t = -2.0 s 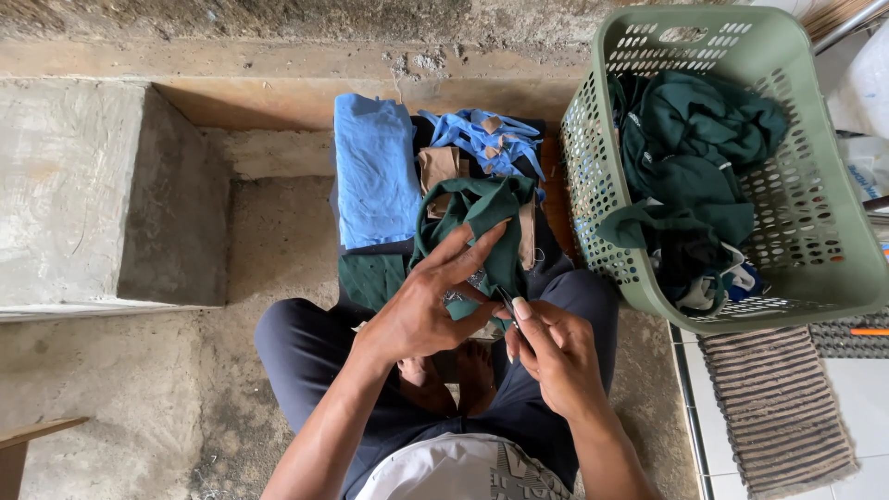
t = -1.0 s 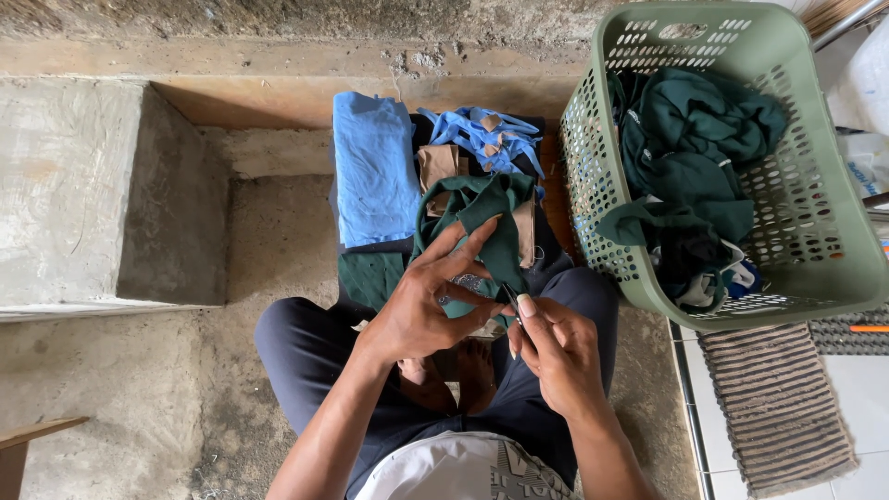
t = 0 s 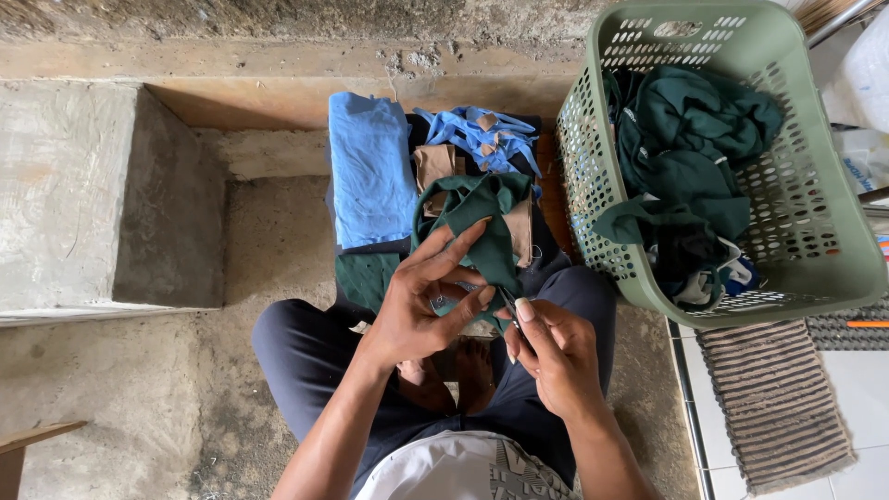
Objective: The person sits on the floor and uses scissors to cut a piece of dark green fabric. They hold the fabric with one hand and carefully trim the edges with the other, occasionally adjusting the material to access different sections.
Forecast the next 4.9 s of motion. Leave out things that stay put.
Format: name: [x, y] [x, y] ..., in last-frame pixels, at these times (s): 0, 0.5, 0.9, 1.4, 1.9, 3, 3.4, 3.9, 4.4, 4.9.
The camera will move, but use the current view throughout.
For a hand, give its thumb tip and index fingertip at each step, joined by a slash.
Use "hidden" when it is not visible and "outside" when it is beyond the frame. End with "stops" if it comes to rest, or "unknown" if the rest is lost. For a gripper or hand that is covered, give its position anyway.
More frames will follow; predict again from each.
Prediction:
small metal thread snips: [510, 308] [509, 308] [507, 307] [508, 310] [503, 321] [497, 320] [504, 323] [536, 263] [574, 264] [590, 265]
long dark green fabric piece: [483, 239] [483, 238] [480, 239] [479, 241] [477, 244] [478, 242] [468, 241] [476, 241] [489, 254] [497, 258]
left hand: [487, 292]/[481, 226] [483, 283]/[483, 223] [488, 284]/[483, 220] [486, 291]/[479, 219] [478, 298]/[483, 234] [475, 298]/[491, 286] [457, 284]/[479, 229] [450, 282]/[487, 229] [461, 270]/[473, 210] [476, 282]/[485, 231]
right hand: [522, 309]/[496, 323] [521, 307]/[495, 318] [520, 307]/[498, 325] [521, 310]/[503, 335] [512, 316]/[487, 330] [502, 309]/[479, 329] [505, 308]/[483, 325] [487, 261]/[515, 274] [520, 263]/[555, 279] [535, 262]/[569, 279]

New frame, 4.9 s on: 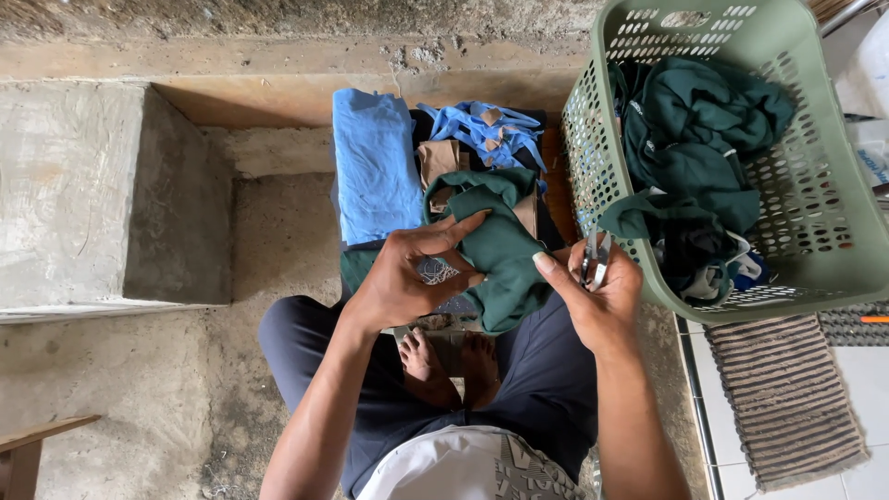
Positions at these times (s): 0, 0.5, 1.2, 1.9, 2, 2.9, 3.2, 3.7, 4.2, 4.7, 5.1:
small metal thread snips: [594, 260] [564, 319] [539, 301] [548, 270] [545, 274] [560, 287] [556, 296] [553, 287] [547, 292] [552, 301] [542, 306]
long dark green fabric piece: [500, 253] [479, 244] [476, 232] [471, 275] [468, 274] [477, 273] [478, 274] [484, 283] [485, 285] [487, 291] [484, 300]
left hand: [479, 277]/[488, 226] [483, 299]/[491, 215] [479, 290]/[494, 232] [484, 311]/[481, 248] [476, 297]/[488, 264] [468, 298]/[476, 287] [467, 293]/[481, 284] [475, 303]/[475, 300] [471, 305]/[478, 288] [461, 302]/[481, 285] [475, 312]/[481, 272]
right hand: [539, 257]/[573, 273] [584, 294]/[525, 296] [516, 307]/[508, 303] [508, 274]/[513, 279] [510, 282]/[515, 284] [501, 319]/[514, 283] [510, 301]/[516, 294] [511, 285]/[506, 284] [498, 307]/[500, 298] [503, 297]/[500, 305] [495, 297]/[484, 295]

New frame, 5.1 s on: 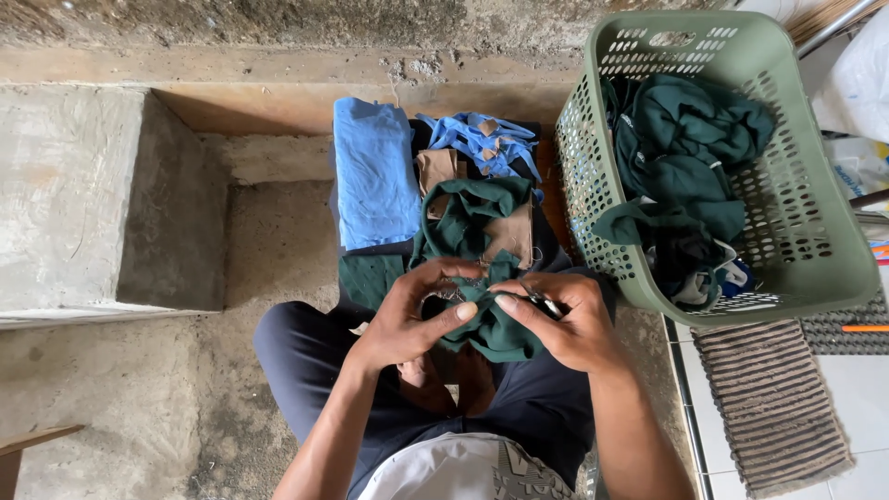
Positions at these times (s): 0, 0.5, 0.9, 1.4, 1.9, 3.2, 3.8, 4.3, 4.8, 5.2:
small metal thread snips: [543, 303] [554, 278] [538, 294] [526, 290] [532, 285] [538, 288] [546, 292] [570, 266] [577, 249] [572, 249]
long dark green fabric piece: [486, 299] [492, 296] [488, 297] [466, 296] [481, 295] [462, 283] [456, 281] [475, 286] [480, 275] [481, 271]
left hand: [477, 310]/[482, 272] [469, 293]/[471, 282] [471, 294]/[471, 278] [463, 281]/[463, 264] [459, 277]/[459, 259] [496, 314]/[456, 291] [495, 303]/[446, 279] [466, 282]/[452, 272] [461, 279]/[469, 277] [464, 271]/[472, 254]
right hand: [497, 294]/[487, 292] [517, 284]/[511, 277] [500, 307]/[501, 300] [486, 309]/[489, 298] [481, 294]/[483, 287] [494, 310]/[501, 302] [503, 301]/[505, 309] [531, 269]/[529, 274] [537, 246]/[540, 250] [530, 246]/[535, 245]

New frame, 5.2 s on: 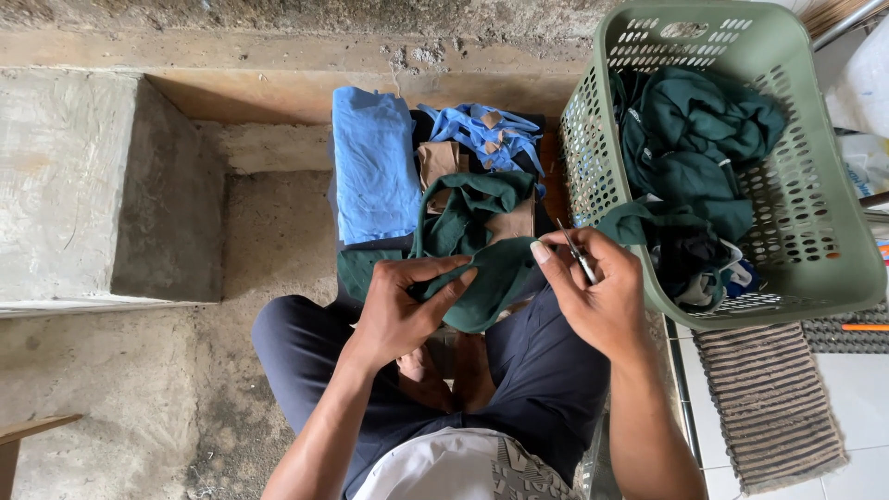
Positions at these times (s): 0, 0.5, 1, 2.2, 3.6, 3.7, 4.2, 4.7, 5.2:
small metal thread snips: [578, 254] [515, 258] [535, 280] [552, 269] [533, 295] [563, 286] [539, 284] [571, 242] [549, 263]
long dark green fabric piece: [483, 275] [463, 233] [472, 247] [467, 263] [461, 262] [457, 260] [440, 237] [449, 240] [481, 241]
left hand: [466, 276]/[475, 258] [484, 288]/[493, 269] [483, 303]/[424, 204] [505, 298]/[475, 260] [502, 295]/[466, 261] [500, 285]/[465, 258] [489, 245]/[454, 232] [447, 213]/[425, 220] [420, 245]/[418, 263]
right hand: [534, 250]/[539, 249] [486, 258]/[497, 288] [504, 286]/[518, 311] [512, 266]/[509, 280] [532, 303]/[525, 285] [551, 302]/[547, 278] [497, 282]/[506, 264] [540, 251]/[538, 263] [522, 278]/[530, 289]

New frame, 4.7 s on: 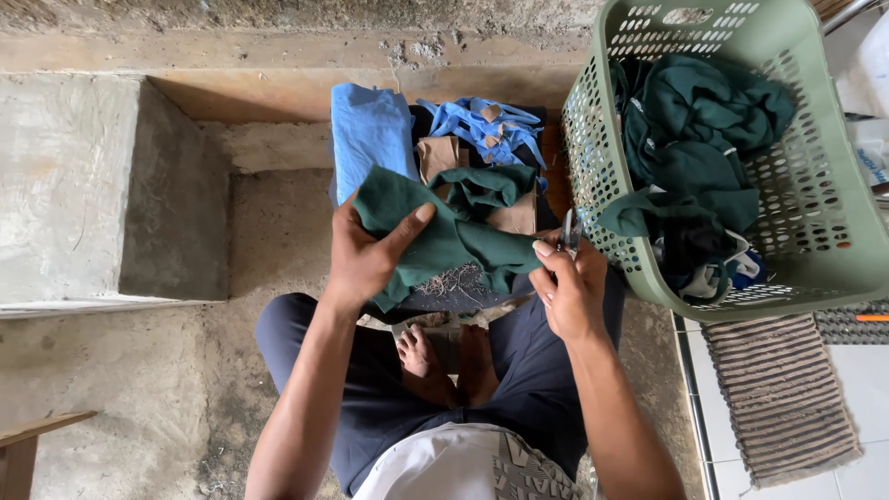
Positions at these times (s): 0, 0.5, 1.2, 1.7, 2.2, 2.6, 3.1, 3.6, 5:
small metal thread snips: [569, 236] [547, 257] [555, 299] [559, 293] [573, 244] [546, 280] [515, 339] [473, 361] [649, 219]
long dark green fabric piece: [444, 236] [478, 237] [485, 262] [490, 266] [481, 248] [468, 234] [454, 252] [461, 258] [400, 213]
left hand: [441, 209]/[419, 216] [419, 241]/[417, 259] [488, 275]/[460, 262] [486, 277]/[476, 253] [472, 266]/[467, 205] [444, 262]/[416, 199] [431, 215]/[435, 204] [450, 260]/[449, 301] [177, 191]/[188, 217]
right hand: [538, 245]/[536, 257] [520, 273]/[528, 284] [524, 312]/[540, 315] [524, 299]/[540, 307] [521, 257]/[536, 232] [504, 294]/[502, 270] [470, 337]/[461, 309] [447, 350]/[443, 319] [585, 190]/[611, 220]

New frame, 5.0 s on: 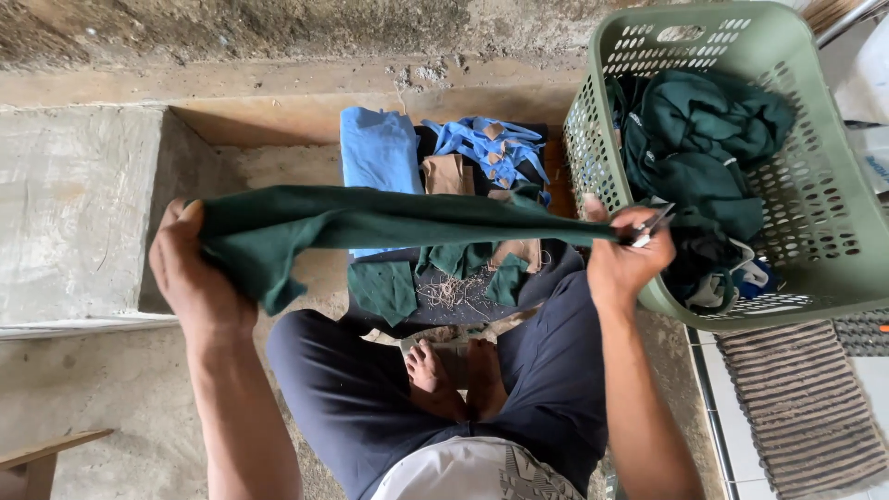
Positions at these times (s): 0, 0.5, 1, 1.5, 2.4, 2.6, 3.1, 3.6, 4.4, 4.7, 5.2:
small metal thread snips: [646, 226] [637, 218] [568, 214] [578, 209] [572, 213] [568, 213] [557, 236] [535, 247] [523, 280] [534, 283] [534, 289]
long dark green fabric piece: [403, 225] [427, 256] [465, 267] [485, 268] [480, 267] [478, 274] [464, 263] [464, 268] [463, 278] [465, 275] [468, 271]
left hand: [196, 208]/[205, 231] [301, 257]/[301, 265] [463, 266]/[456, 236] [496, 253]/[498, 255] [484, 286]/[507, 271] [482, 284]/[503, 261] [482, 278]/[491, 235] [480, 294]/[482, 241] [476, 264]/[486, 246] [476, 279]/[485, 244] [481, 290]/[483, 234]
right hand: [583, 200]/[609, 228] [589, 196]/[596, 231] [505, 221]/[538, 240] [512, 210]/[562, 232] [507, 214]/[556, 235] [505, 213]/[552, 235] [499, 255]/[514, 244] [488, 252]/[498, 270] [484, 281]/[481, 286] [494, 287]/[494, 288] [497, 291]/[500, 288]

